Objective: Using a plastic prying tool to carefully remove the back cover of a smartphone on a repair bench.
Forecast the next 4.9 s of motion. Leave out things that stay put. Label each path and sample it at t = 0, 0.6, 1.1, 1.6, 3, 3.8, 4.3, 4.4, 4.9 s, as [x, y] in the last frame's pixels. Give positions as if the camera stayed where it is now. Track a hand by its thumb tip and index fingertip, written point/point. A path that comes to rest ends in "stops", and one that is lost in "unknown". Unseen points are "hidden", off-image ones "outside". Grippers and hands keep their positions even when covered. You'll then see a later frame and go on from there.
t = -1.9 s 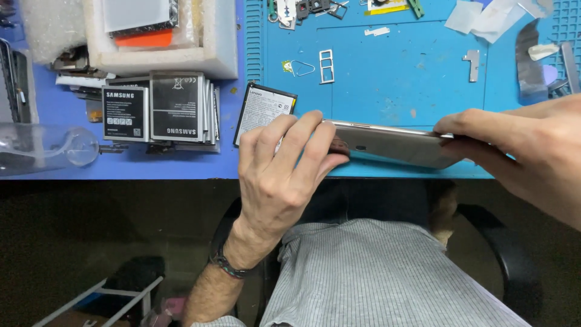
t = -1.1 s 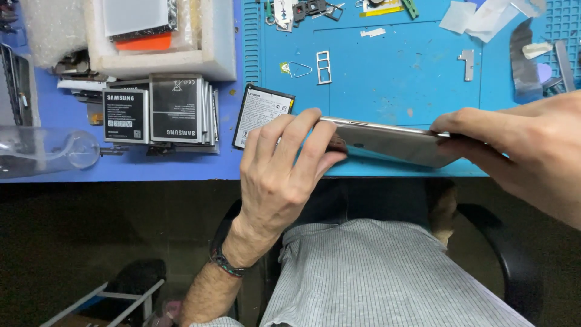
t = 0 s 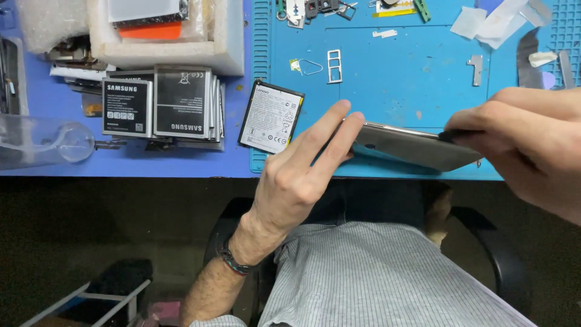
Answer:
black plastic prying card: [461, 136] [405, 126] [409, 122] [426, 117] [446, 133] [467, 146] [489, 140] [496, 142] [507, 140]
left hand: [348, 134]/[356, 117] [330, 133]/[365, 130] [367, 133]/[378, 127] [363, 128]/[381, 127] [397, 162]/[369, 125] [394, 162]/[368, 128] [396, 161]/[368, 124] [396, 159]/[369, 125] [459, 171]/[460, 133]
right hand: [468, 126]/[450, 130] [412, 110]/[400, 117] [416, 98]/[404, 115] [406, 109]/[405, 113] [448, 127]/[441, 128] [472, 133]/[463, 136] [483, 136]/[481, 135] [488, 143]/[482, 136] [490, 131]/[486, 132]

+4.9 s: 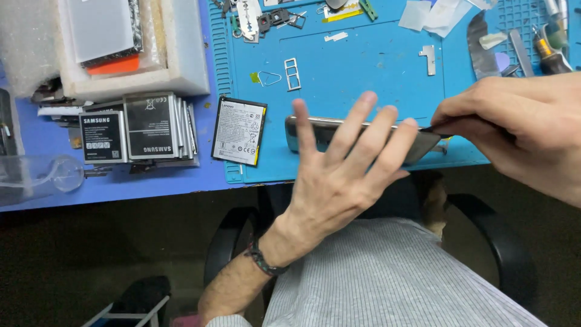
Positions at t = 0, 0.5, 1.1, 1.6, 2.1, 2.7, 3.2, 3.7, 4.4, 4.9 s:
silver smartphone: [363, 139] [364, 138] [359, 138] [359, 138] [360, 140] [359, 140] [361, 138] [359, 138] [412, 148] [400, 140]
black plastic prying card: [458, 124] [485, 119] [495, 110] [489, 124] [497, 125] [486, 136] [494, 137] [490, 135] [505, 211] [505, 211]
left hand: [422, 159]/[410, 122] [422, 155]/[410, 129] [421, 164]/[406, 126] [420, 162]/[404, 127] [415, 156]/[402, 128] [415, 144]/[401, 131] [390, 120]/[401, 130] [405, 151]/[400, 130] [452, 188]/[460, 132] [523, 190]/[538, 154]
right hand: [441, 117]/[439, 117] [443, 120]/[439, 120] [447, 131]/[440, 111] [466, 136]/[450, 95] [458, 119]/[455, 120] [465, 137]/[455, 133] [455, 126]/[450, 131] [452, 131]/[454, 123] [489, 124]/[490, 68] [77, 81]/outside

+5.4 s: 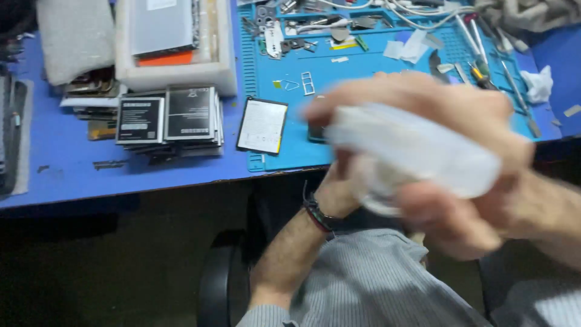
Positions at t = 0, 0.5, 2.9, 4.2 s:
silver smartphone: [377, 129] [368, 122] [401, 119] [402, 126]
black plastic prying card: [489, 107] [489, 107] [489, 107] [570, 72]
clear plastic spray bottle: [395, 163] [474, 171] [135, 113] [135, 113]
left hand: [425, 152]/[424, 104] [414, 150]/[399, 95] [430, 145]/[437, 94] [444, 148]/[444, 112]
right hand: [380, 189]/[322, 116] [469, 131]/[450, 144] [379, 21]/[463, 28] [474, 121]/[465, 115]

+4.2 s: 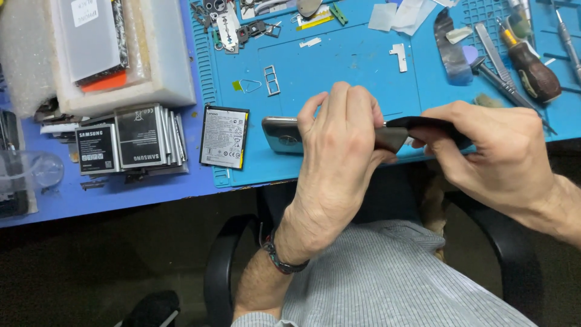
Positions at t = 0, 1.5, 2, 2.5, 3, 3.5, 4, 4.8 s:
black plastic prying card: [430, 127] [430, 141] [432, 143] [437, 141] [440, 134] [436, 122] [436, 139] [433, 143]
left hand: [394, 158]/[374, 123] [380, 150]/[375, 125] [383, 151]/[386, 116] [377, 138]/[388, 121] [386, 134]/[385, 120] [376, 133]/[384, 119] [381, 133]/[383, 117] [368, 120]/[383, 122]
right hand: [431, 124]/[418, 118] [423, 138]/[415, 132] [423, 140]/[420, 132] [420, 141]/[418, 132] [417, 138]/[417, 134] [424, 125]/[415, 118] [417, 141]/[413, 139] [413, 145]/[404, 135]

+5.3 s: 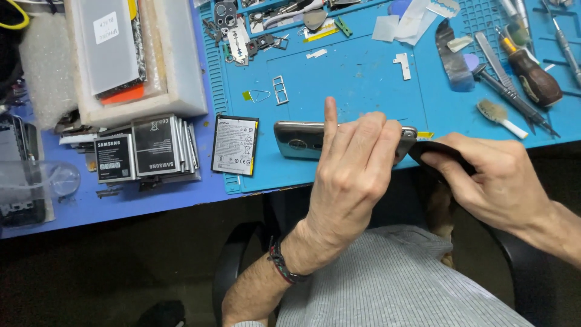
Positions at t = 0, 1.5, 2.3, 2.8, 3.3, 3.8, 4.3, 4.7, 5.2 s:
black plastic prying card: [441, 153] [440, 148] [452, 140] [433, 146] [433, 149] [443, 140] [436, 151] [440, 147] [439, 160]
right hand: [429, 157]/[428, 156] [421, 153]/[424, 151] [435, 139]/[429, 136] [422, 154]/[434, 144] [421, 160]/[412, 140] [421, 154]/[426, 143] [420, 152]/[430, 149] [423, 146]/[420, 139] [426, 158]/[419, 152]

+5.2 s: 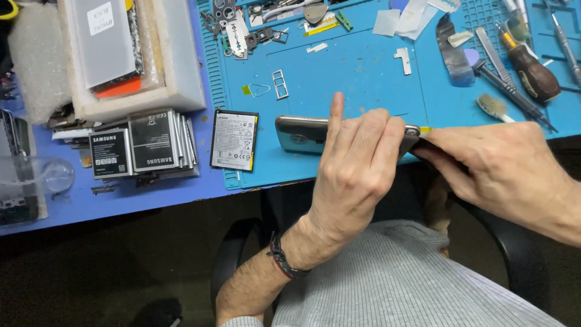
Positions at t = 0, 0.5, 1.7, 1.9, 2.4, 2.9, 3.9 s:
black plastic prying card: [441, 153] [434, 159] [430, 134] [444, 140] [442, 136] [443, 139] [435, 155]
left hand: [380, 122]/[396, 125] [385, 129]/[397, 125] [393, 134]/[398, 125] [374, 130]/[395, 127] [380, 124]/[398, 115] [389, 119]/[397, 119] [386, 118]/[395, 117]
right hand: [428, 152]/[421, 146] [420, 156]/[416, 151] [417, 148]/[449, 134] [418, 170]/[428, 144] [430, 140]/[433, 154] [424, 144]/[434, 156] [425, 158]/[447, 164]

